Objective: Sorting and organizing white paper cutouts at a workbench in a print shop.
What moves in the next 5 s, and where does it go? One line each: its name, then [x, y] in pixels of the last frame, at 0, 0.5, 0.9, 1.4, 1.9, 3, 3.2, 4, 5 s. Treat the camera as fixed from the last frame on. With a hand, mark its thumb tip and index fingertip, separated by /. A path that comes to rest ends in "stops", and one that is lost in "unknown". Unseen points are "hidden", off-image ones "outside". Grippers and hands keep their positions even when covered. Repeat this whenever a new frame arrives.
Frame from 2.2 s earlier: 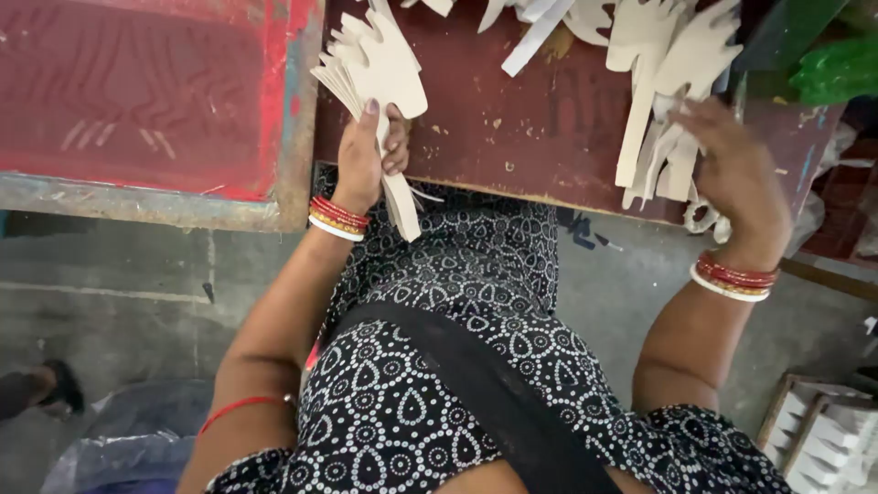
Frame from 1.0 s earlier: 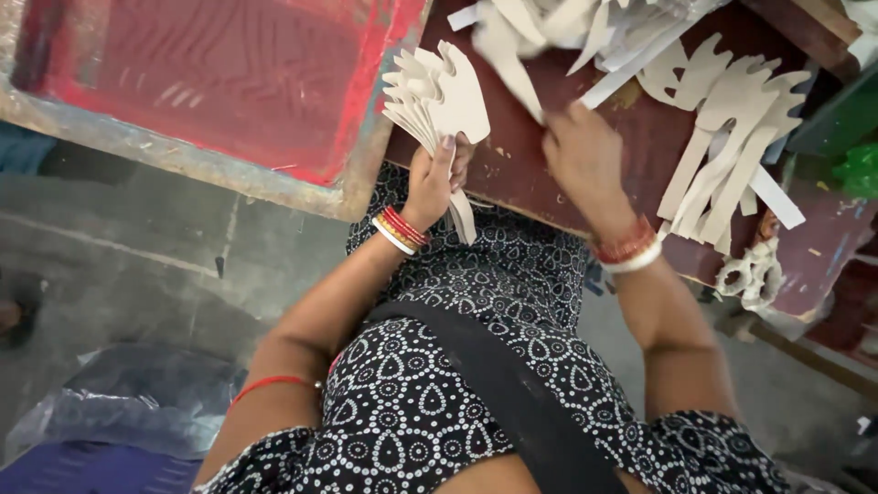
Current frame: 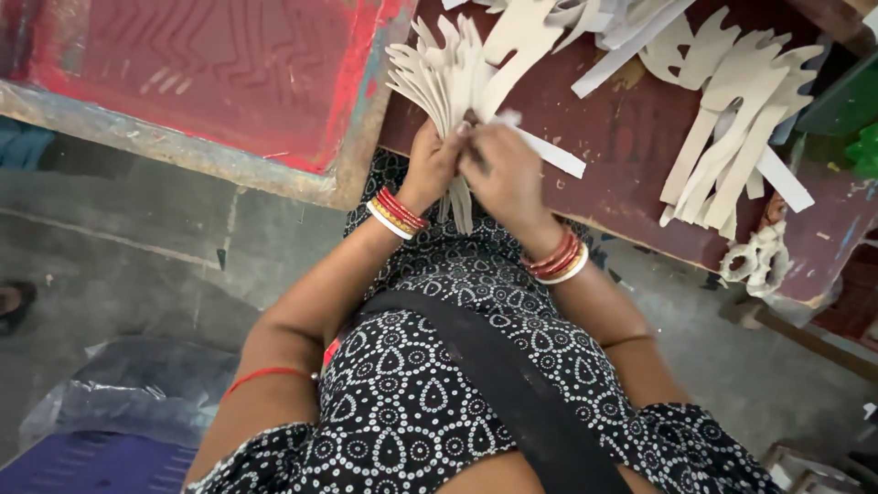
cream paper cutout: [523, 33] [540, 33] [525, 29] [527, 39] [754, 84] [732, 91] stops
cream paper cutout: [683, 52] [683, 52] [683, 52] [683, 52] [683, 52] [683, 52] [681, 47] [511, 119] [468, 80]
left hand: [460, 118]/[471, 121] [465, 113]/[467, 128] [456, 111]/[463, 126] [458, 110]/[463, 127] [454, 113]/[463, 132] [450, 118]/[460, 128] [448, 121]/[458, 131] [449, 121]/[460, 133] [456, 123]/[460, 139]
right hand: [474, 142]/[480, 133] [547, 75]/[570, 75] [543, 102]/[567, 90] [538, 77]/[560, 69] [760, 111]/[780, 102] [672, 101]/[686, 72] [643, 84]/[652, 67] [553, 132]/[543, 114] [477, 150]/[470, 128]

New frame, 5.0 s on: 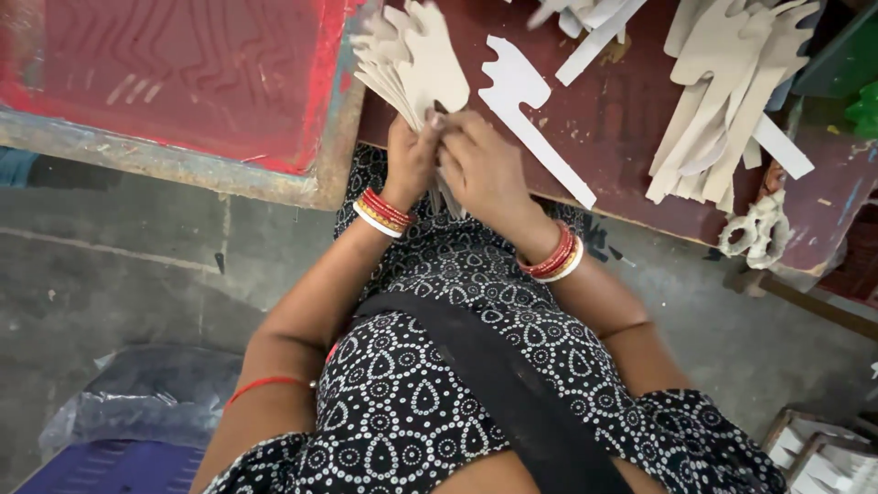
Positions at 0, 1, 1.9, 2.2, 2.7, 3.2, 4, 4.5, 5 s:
fanned bundle of paper cutouts: [412, 82] [423, 74] [407, 81] [408, 78] [404, 77] [409, 77] [412, 76] [420, 85] [397, 68]
cream paper cutout: [436, 66] [466, 62] [436, 71] [436, 67] [432, 67] [441, 68] [446, 68] [442, 72] [417, 52]
white paper cutout: [517, 85] [556, 72] hidden hidden hidden hidden hidden hidden hidden
white and cream paper cutout: hidden hidden hidden [550, 33] [540, 36] [815, 27] [745, 53] [734, 59] [734, 59]
cream paper cutout with bent tail: hidden hidden hidden [529, 81] [540, 73] [540, 73] [540, 73] [540, 73] [546, 65]
left hand: [436, 110]/[442, 126] [438, 101]/[443, 117] [428, 108]/[436, 119] [431, 107]/[439, 117] [428, 105]/[436, 118] [432, 108]/[440, 118] [431, 108]/[441, 117] [433, 119]/[444, 114] [417, 92]/[422, 111]
right hand: [457, 137]/[448, 114] [559, 117]/[570, 108] outside [563, 143]/[548, 121] [541, 93]/[561, 95] [794, 79]/[805, 74] [733, 99]/[737, 76] [455, 161]/[443, 134] [521, 139]/[531, 137]

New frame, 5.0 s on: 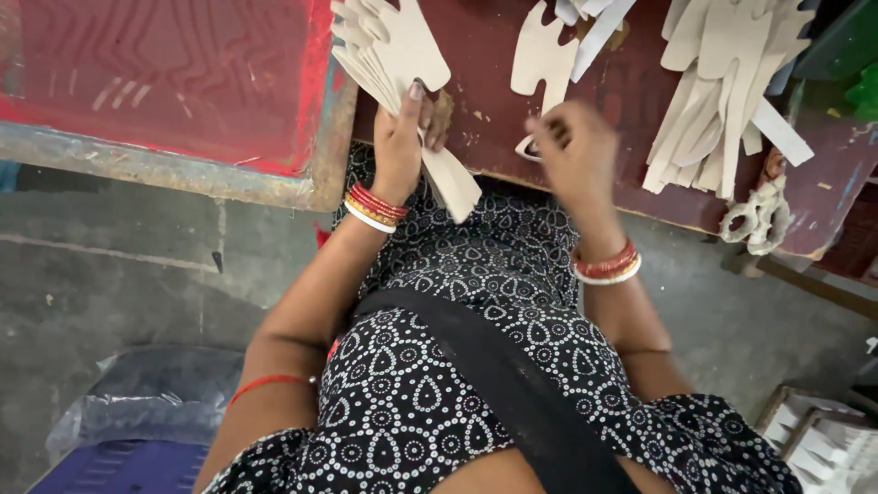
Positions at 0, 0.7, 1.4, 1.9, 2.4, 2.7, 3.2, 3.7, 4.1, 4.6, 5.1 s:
fanned bundle of paper cutouts: [392, 66] [406, 74] [409, 78] [406, 77] [444, 63] [469, 54] [463, 50] [455, 41] [451, 62] [427, 59] [412, 56]
cream paper cutout: [413, 49] [432, 61] [435, 68] [432, 67] hidden hidden hidden hidden hidden hidden hidden
cream paper cutout with bent tail: [543, 58] [508, 83] [511, 74] [518, 120] [515, 99] [545, 88] [694, 28] [702, 47] stops
white and cream paper cutout with bent tail: hidden hidden hidden hidden hidden [551, 120] [500, 67] [487, 61] [474, 43] [445, 39] [433, 45]
small bunch of long white cutouts: hidden [620, 22] [620, 22] [620, 22] [620, 22] [620, 22] [620, 22] [620, 22] [620, 22] [620, 22] [582, 27]
left hand: [414, 90]/[419, 109] [426, 106]/[431, 119] [429, 111]/[437, 120] [429, 110]/[435, 119] [492, 127]/[476, 90] [530, 143]/[497, 75] [498, 95]/[499, 88] [487, 93]/[488, 91] [484, 104]/[484, 100] [436, 81]/[447, 91] [423, 83]/[436, 95]
right hand: [520, 133]/[531, 131] [552, 111]/[562, 92] [551, 110]/[563, 88] [577, 125]/[574, 119] [567, 117]/[552, 117] [574, 116]/[560, 114] [714, 88]/[708, 76] [539, 115]/[545, 109] [501, 129]/[492, 83] [491, 168]/[487, 141] outside

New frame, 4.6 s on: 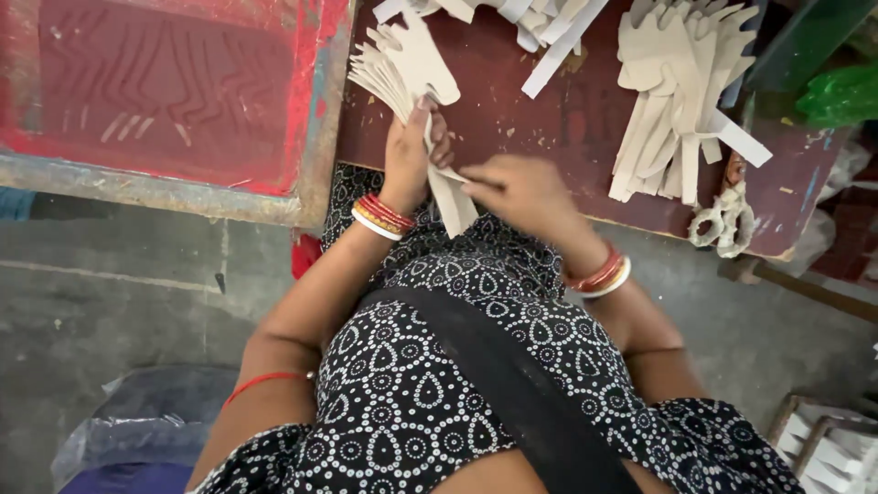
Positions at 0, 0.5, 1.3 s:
fanned bundle of paper cutouts: [407, 82] [394, 81] [394, 94]
small bunch of long white cutouts: [562, 41] [548, 44] [537, 72]
left hand: [418, 101]/[429, 111] [406, 104]/[420, 116] [404, 115]/[420, 123]
right hand: [474, 179]/[468, 155] [563, 11]/[561, 16] [578, 137]/[570, 132]

